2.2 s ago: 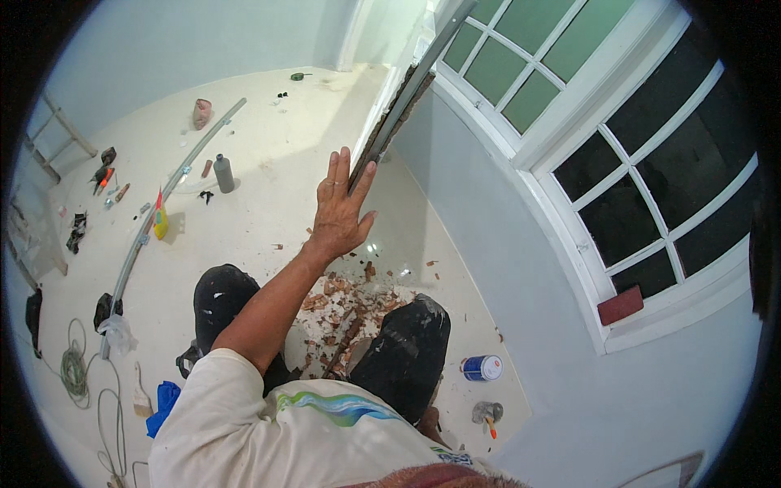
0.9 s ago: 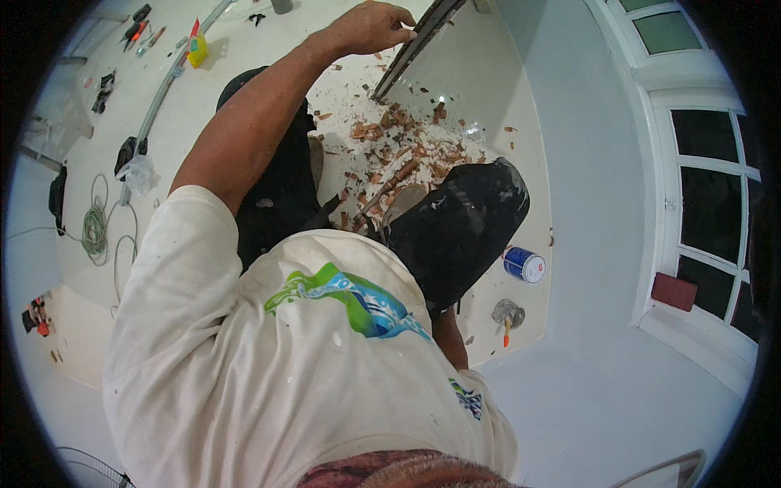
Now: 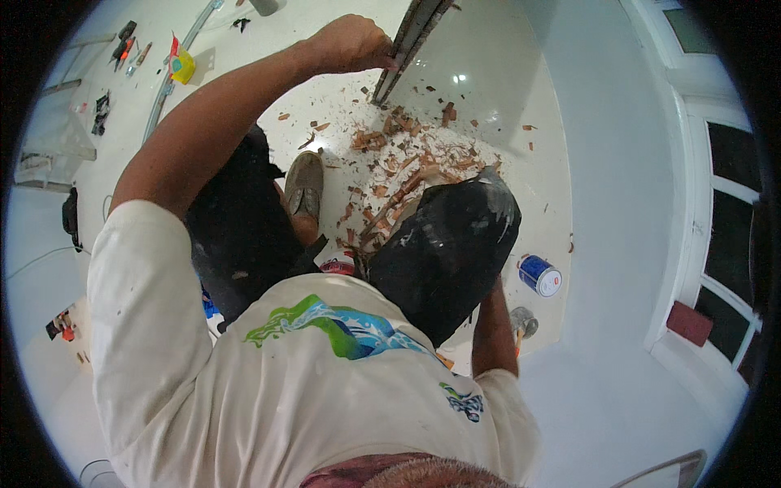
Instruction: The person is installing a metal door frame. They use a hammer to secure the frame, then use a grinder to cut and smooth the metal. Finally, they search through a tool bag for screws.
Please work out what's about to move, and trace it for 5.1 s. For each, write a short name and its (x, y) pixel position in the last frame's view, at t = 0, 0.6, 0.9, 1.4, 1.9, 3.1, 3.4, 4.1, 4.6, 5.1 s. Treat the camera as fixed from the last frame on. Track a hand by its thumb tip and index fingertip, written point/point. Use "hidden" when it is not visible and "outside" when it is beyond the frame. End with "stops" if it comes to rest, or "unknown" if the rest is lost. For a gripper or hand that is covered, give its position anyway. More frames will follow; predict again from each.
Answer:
hammer: hidden hidden (371, 146) (486, 244) hidden hidden hidden hidden hidden hidden
left hand: (391, 67)/(376, 57) (391, 73)/(372, 63) (393, 72)/(375, 62) (373, 34)/outside (481, 86)/(408, 30) (482, 128)/(484, 109) (475, 466)/(487, 458) unknown
right hand: (423, 240)/(430, 236) (384, 141)/(387, 135) (390, 157)/(396, 152) (471, 254)/(477, 258) (472, 248)/(481, 255) (476, 161)/(494, 157) (473, 165)/(490, 154) (469, 162)/(485, 155) (469, 158)/(487, 152) (458, 155)/(479, 145)

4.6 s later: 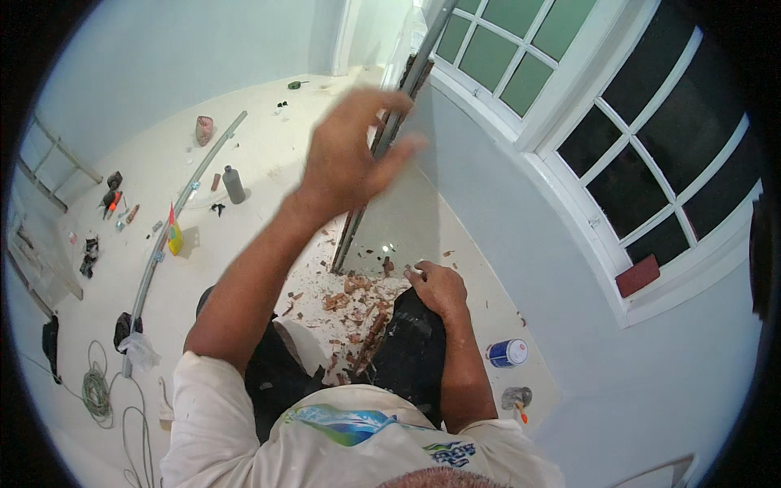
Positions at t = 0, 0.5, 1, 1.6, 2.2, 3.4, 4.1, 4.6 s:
left hand: (423, 149)/(412, 114) (413, 73)/(417, 52) (415, 77)/(415, 52) (314, 226)/(317, 216) (303, 240)/(295, 239) (341, 268)/(338, 265) (199, 350)/(212, 366) (200, 406)/(220, 414)
right hand: (410, 274)/(420, 269) (403, 274)/(413, 266) (403, 275)/(411, 267) (404, 276)/(413, 267) (401, 275)/(410, 267) (358, 329)/(362, 328) (341, 272)/(350, 275) (282, 142)/(277, 151)

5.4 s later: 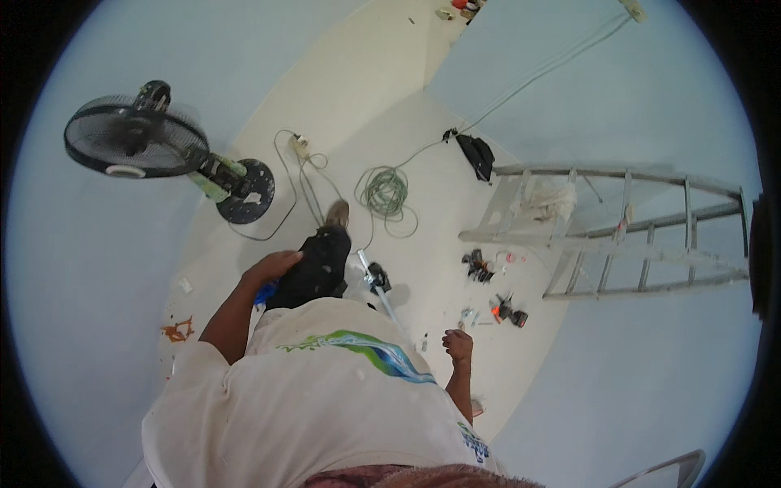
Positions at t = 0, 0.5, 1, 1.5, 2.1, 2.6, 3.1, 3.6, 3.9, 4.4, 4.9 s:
left hand: (303, 255)/(300, 257) (342, 136)/(345, 143) (310, 108)/(308, 119) (334, 18)/(335, 27) outside outside outside outside outside outside outside
right hand: (449, 332)/(444, 334) (435, 239)/(437, 245) (431, 175)/(433, 182) (429, 31)/(429, 38) (446, 28)/(443, 31) (453, 10)/(452, 13) (465, 1)/(461, 2) outside outside outside outside

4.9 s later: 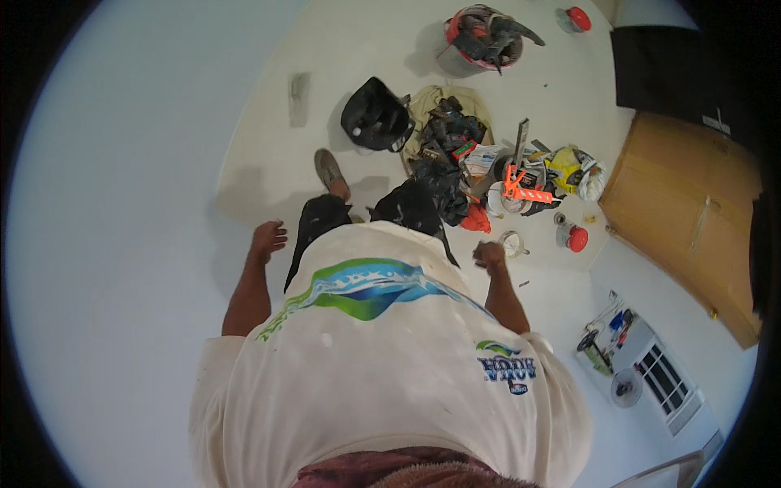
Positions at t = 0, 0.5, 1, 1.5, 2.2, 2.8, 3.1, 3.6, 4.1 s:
cordless angle grinder with red battery: (472, 41) (472, 41) (472, 41) (467, 44) (480, 30) (431, 58) (430, 95) (449, 101) (452, 97)
orange and gray power tool: (473, 24) (473, 24) (473, 24) (475, 35) (529, 71) (467, 140) (460, 143) (467, 140) (467, 140)
left hand: (278, 221)/(283, 225) (306, 77)/(309, 84) (408, 56)/(406, 73) (469, 47)/(465, 60) (478, 40)/(471, 50) (402, 63)/(404, 59) (398, 96)/(399, 90) (407, 108)/(412, 95) (402, 107)/(410, 91)
right hand: (476, 244)/(474, 247) (461, 186)/(461, 194) (478, 40)/(496, 42) (469, 46)/(486, 46) (516, 72)/(525, 89) (457, 135)/(458, 155) (452, 139)/(452, 156) (432, 95)/(426, 100) (437, 94)/(428, 97)

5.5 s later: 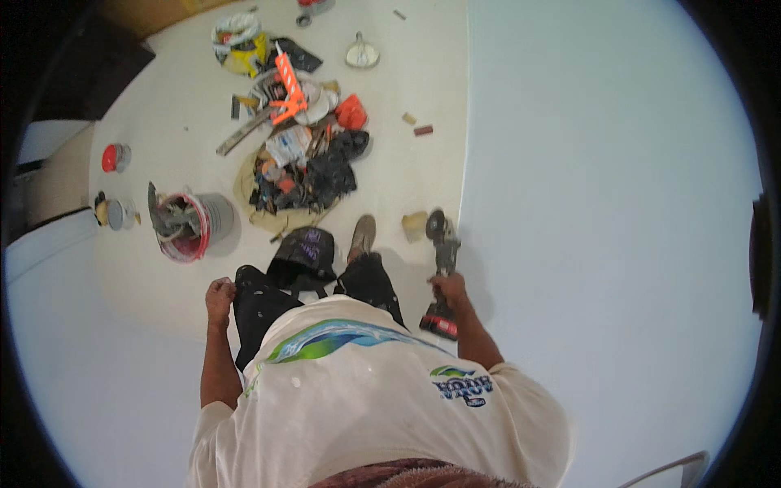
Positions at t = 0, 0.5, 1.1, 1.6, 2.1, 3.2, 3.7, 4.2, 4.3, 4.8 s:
cordless angle grinder with red battery: (445, 268) (464, 258) (506, 75) outside outside outside hidden hidden hidden hidden
left hand: (229, 278)/(231, 280) (283, 211)/(284, 214) (342, 20)/(340, 28) outside outside outside unknown
right hand: (430, 280)/(435, 282) (449, 276)/(456, 279) (497, 89)/(503, 92) outside outside outside unknown

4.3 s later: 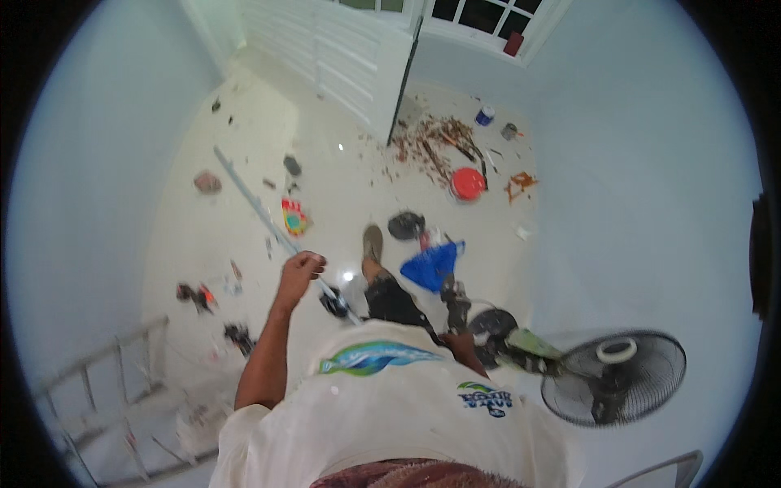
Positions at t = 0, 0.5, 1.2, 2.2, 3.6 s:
cordless angle grinder with red battery: (456, 311) (463, 143) (464, 39) (451, 65) (450, 67)
left hand: (320, 262)/(325, 265) (355, 129)/(358, 140) (361, 32)/(363, 37) (423, 37)/(416, 31) (425, 35)/(418, 30)
right hand: (444, 338)/(451, 337) (443, 156)/(454, 156) (454, 41)/(456, 44) (447, 62)/(454, 70) (447, 64)/(453, 72)

